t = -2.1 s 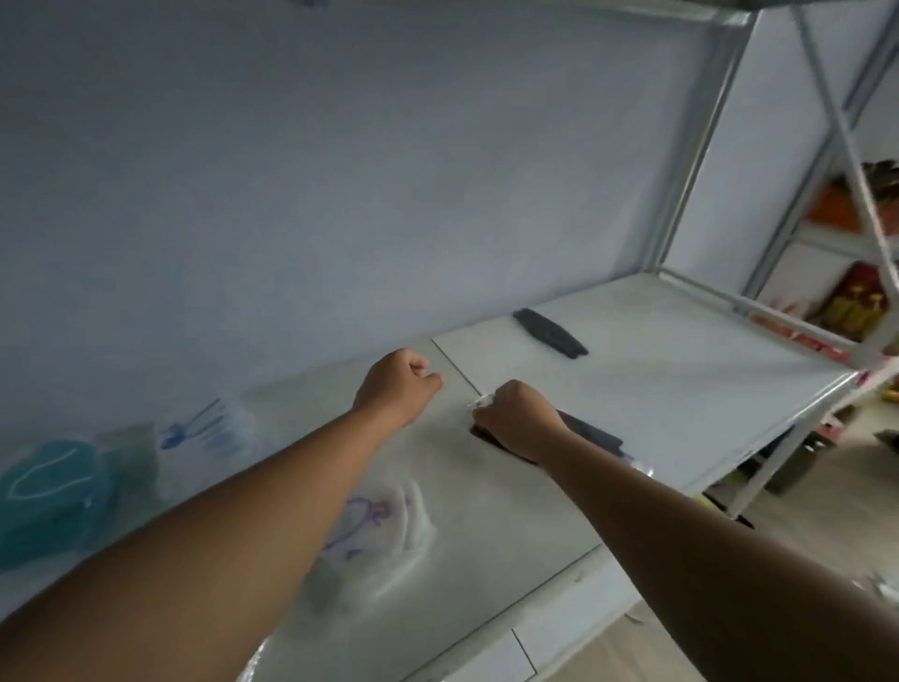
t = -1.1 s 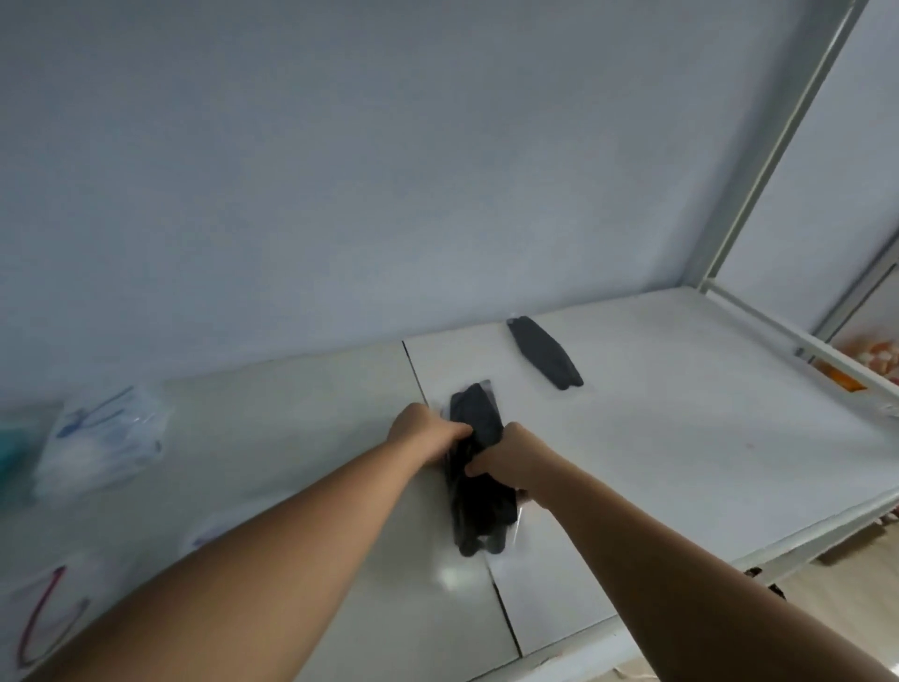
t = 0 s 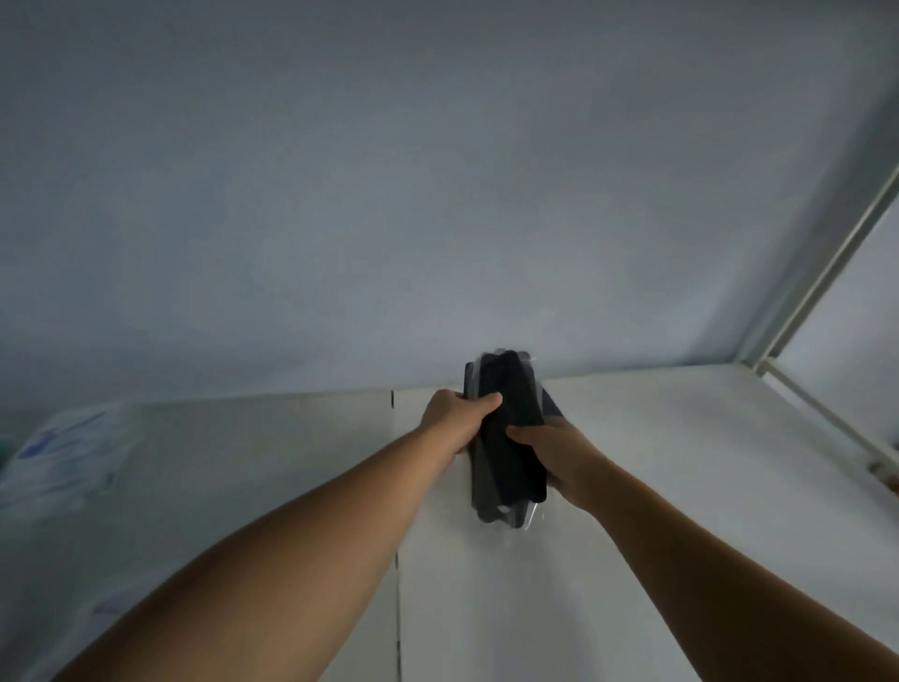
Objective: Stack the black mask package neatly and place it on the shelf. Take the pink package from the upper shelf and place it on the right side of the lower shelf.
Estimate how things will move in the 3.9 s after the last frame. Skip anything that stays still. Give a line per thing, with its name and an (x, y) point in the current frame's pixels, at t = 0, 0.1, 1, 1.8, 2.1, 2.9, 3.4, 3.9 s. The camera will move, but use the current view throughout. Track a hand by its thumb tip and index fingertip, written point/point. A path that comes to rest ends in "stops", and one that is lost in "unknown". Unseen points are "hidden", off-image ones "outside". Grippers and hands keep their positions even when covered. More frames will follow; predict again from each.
stack of black mask packages: (504, 439) (531, 433) (464, 412) (206, 449) (227, 452) (186, 475) (196, 470) (196, 470)
left hand: (502, 395)/(482, 412) (529, 393)/(505, 411) (465, 386)/(454, 400) (161, 438)/(160, 444) (186, 458)/(180, 455) (172, 526)/(157, 507) outside/(208, 643) outside
right hand: (507, 433)/(510, 432) (537, 427)/(543, 429) (469, 406)/(486, 404) (171, 464)/(197, 470) (200, 467)/(222, 476) (262, 504)/(327, 471) outside/(452, 622) outside

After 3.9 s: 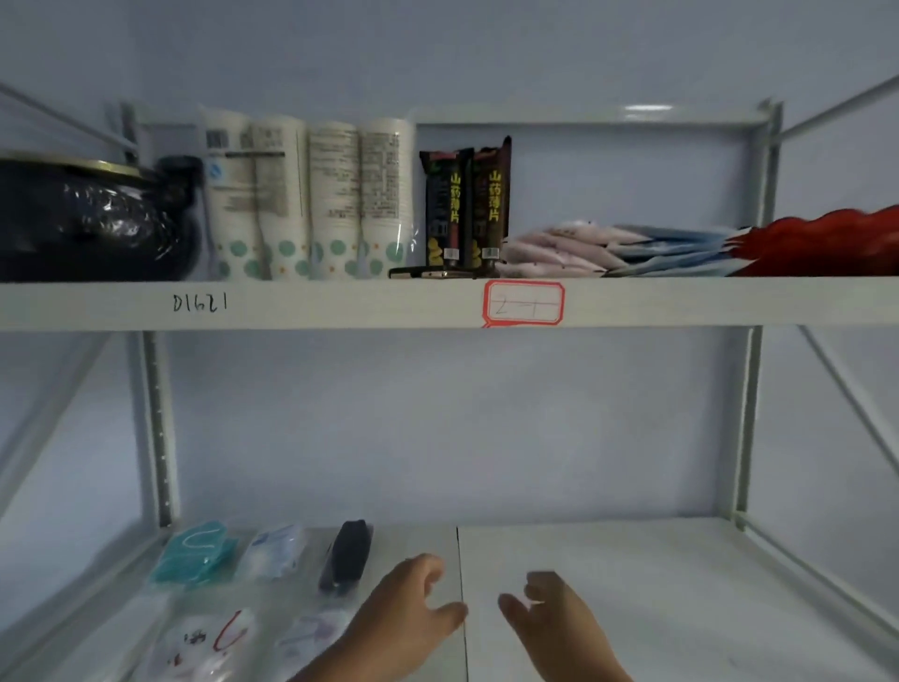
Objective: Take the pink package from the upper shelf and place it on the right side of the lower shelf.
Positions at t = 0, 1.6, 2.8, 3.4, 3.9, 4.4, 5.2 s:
stack of pink mask packages: (559, 252) (559, 254) (537, 122) (639, 248) (735, 508) (735, 627) (745, 554)
left hand: (471, 598)/(449, 557) (558, 235)/(551, 261) (529, 160)/(515, 165) (651, 229)/(640, 221) (732, 483)/(721, 467) (723, 583)/(716, 591) (754, 562)/(722, 529)
right hand: (495, 595)/(519, 575) (619, 243)/(616, 243) (549, 146)/(538, 174) (627, 332)/(623, 288) (745, 562)/(723, 510) (749, 649)/(737, 644) (749, 574)/(755, 534)

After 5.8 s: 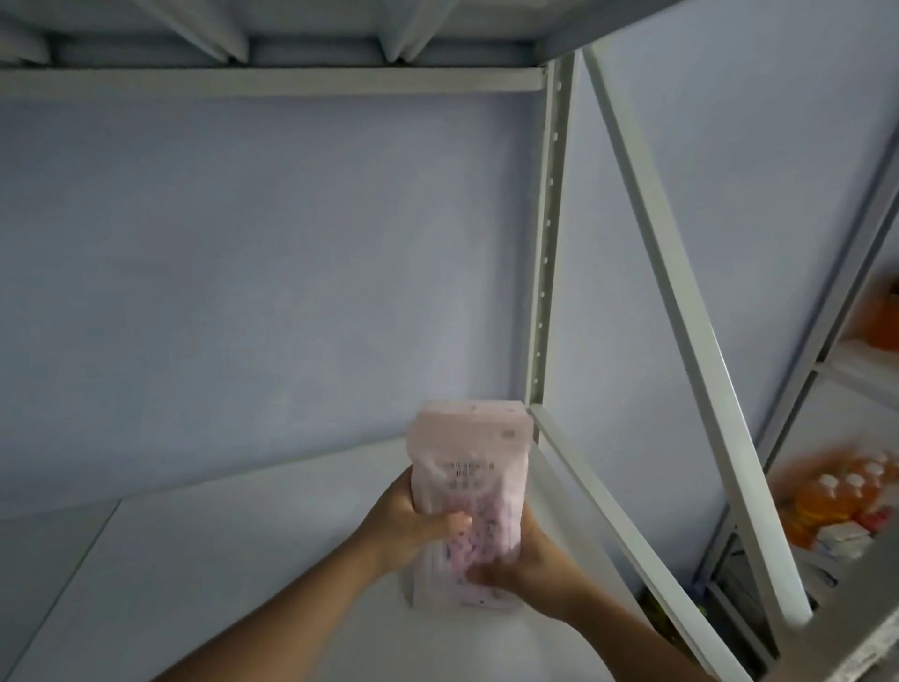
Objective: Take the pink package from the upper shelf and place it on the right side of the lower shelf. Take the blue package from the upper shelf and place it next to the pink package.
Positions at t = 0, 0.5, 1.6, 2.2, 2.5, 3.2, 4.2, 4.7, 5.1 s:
stack of pink mask packages: (469, 506) (474, 460) (483, 459) stops
left hand: (469, 519)/(462, 484) (475, 448)/(467, 465) (406, 524)/(373, 513) outside unknown
right hand: (465, 575)/(482, 503) (485, 475)/(503, 473) (477, 497)/(512, 454) outside outside unknown

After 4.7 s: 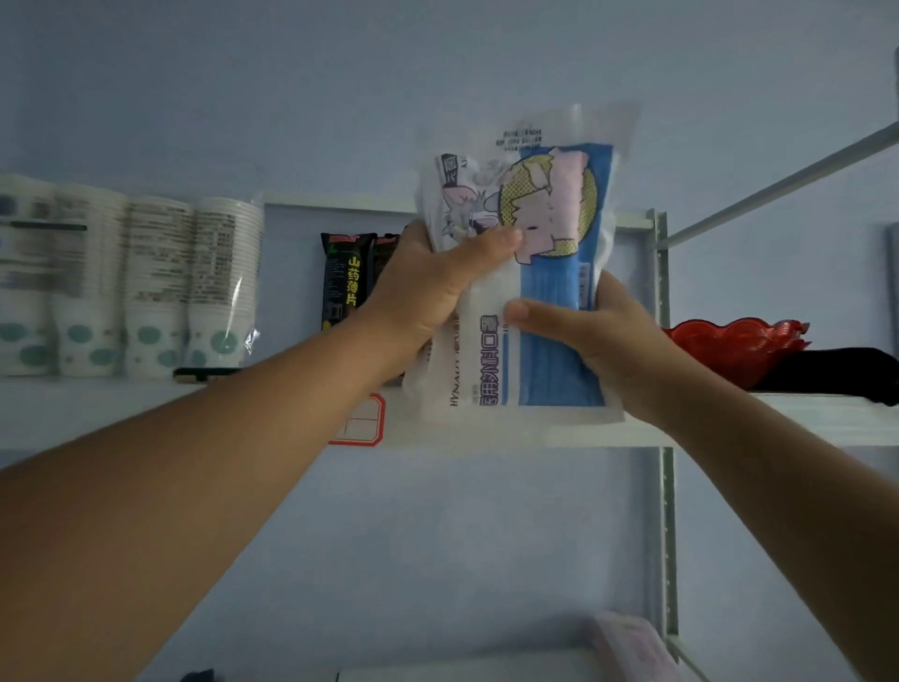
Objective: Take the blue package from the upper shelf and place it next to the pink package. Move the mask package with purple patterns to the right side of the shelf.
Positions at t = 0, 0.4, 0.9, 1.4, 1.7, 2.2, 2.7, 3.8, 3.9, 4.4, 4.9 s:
stack of blue cartoon mask packages: (517, 267) (539, 556) outside outside outside outside (568, 671) stops
left hand: (512, 246)/(506, 229) (517, 597)/(462, 498) outside outside outside outside outside outside outside outside outside
right hand: (504, 316)/(524, 281) outside/(522, 600) outside outside outside outside outside outside outside outside outside

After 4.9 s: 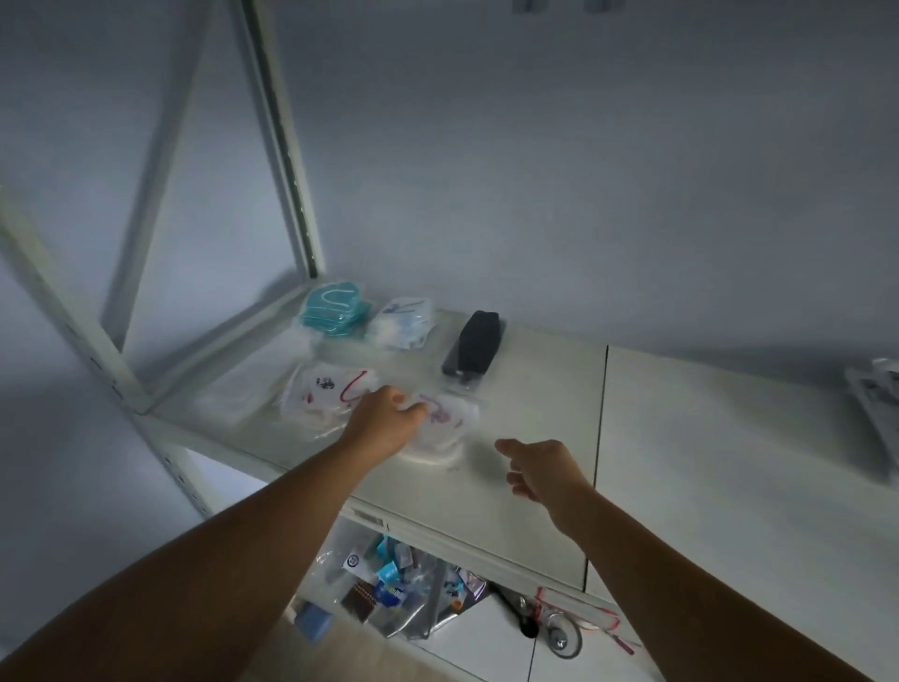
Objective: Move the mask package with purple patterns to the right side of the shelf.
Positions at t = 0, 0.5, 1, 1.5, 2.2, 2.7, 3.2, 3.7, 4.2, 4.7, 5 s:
white mask package with purple pattern: (437, 425) (437, 428) (448, 441) (447, 442) (514, 440) (561, 438) (606, 456) (659, 485) (763, 442) (779, 412) (770, 419)
left hand: (427, 405)/(408, 410) (437, 415)/(408, 415) (443, 439)/(428, 417) (443, 437)/(442, 407) (493, 446)/(486, 401) (540, 452)/(537, 421) (595, 455)/(596, 447) (649, 470)/(650, 470) (764, 433)/(759, 433) (781, 401)/(750, 408) (768, 397)/(713, 395)
right hand: (495, 446)/(506, 470) (464, 427)/(474, 442) (448, 445)/(462, 452) (438, 458)/(456, 464) (497, 466)/(524, 442) (561, 464)/(585, 442) (618, 499)/(629, 489) (673, 524)/(680, 520) (790, 481)/(794, 484) (826, 446)/(821, 440) (826, 450)/(832, 433)

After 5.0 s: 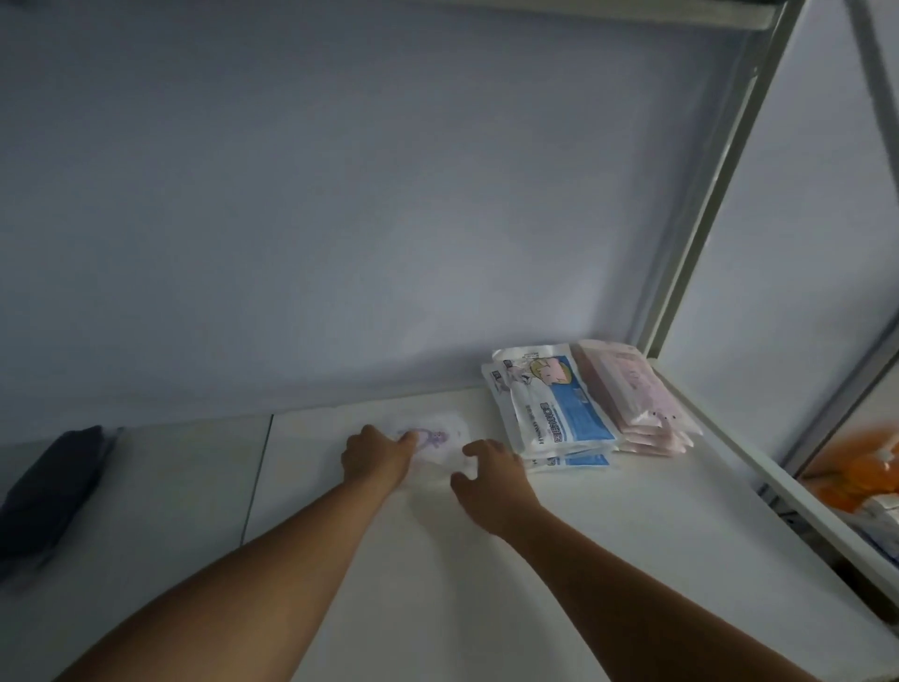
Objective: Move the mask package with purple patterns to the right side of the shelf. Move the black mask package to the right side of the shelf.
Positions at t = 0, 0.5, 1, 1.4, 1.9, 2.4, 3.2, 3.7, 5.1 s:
stack of black mask packages: (49, 495) (49, 495) (49, 495) (49, 499) (38, 499) (47, 505) (94, 570) (159, 540) (303, 458)
left hand: (413, 428)/(377, 439) (204, 495)/(211, 489) outside (1, 517)/outside (37, 523)/(12, 530) (1, 546)/(33, 520) outside/(32, 557) (107, 558)/(134, 528) (233, 478)/(229, 478)
right hand: (456, 473)/(464, 447) (245, 526)/(240, 512) outside (18, 588)/(15, 586) outside/(8, 568) outside/(63, 532) outside/(46, 622) (112, 650)/(144, 566) (285, 497)/(310, 466)

